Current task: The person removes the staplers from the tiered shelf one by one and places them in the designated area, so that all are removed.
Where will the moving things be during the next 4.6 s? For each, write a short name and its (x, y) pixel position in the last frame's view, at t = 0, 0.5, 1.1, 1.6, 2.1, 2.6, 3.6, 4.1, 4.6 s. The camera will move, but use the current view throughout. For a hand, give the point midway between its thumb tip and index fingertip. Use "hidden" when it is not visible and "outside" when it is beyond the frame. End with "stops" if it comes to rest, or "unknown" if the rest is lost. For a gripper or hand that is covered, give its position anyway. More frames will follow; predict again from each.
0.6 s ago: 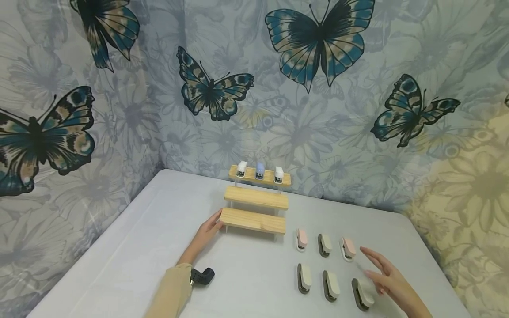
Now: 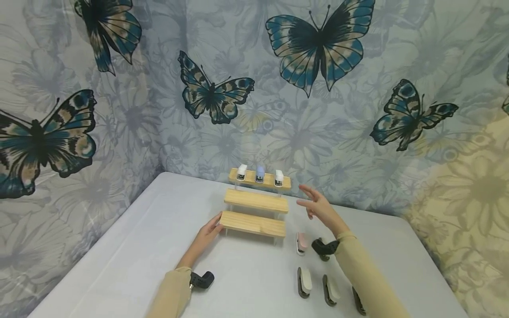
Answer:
small white stapler: (278, 178) (278, 178) (278, 179) (280, 184) (284, 195) (291, 223) hidden hidden hidden
right hand: (309, 195) (288, 172) (286, 178) (286, 183) (292, 194) (301, 224) unknown

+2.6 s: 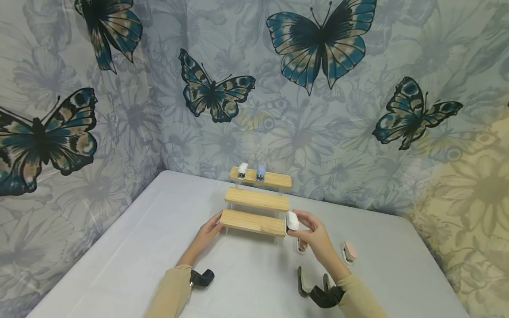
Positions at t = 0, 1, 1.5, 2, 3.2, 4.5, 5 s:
small blue stapler: (261, 171) (261, 171) (261, 171) (261, 171) (261, 171) (268, 185) (289, 215)

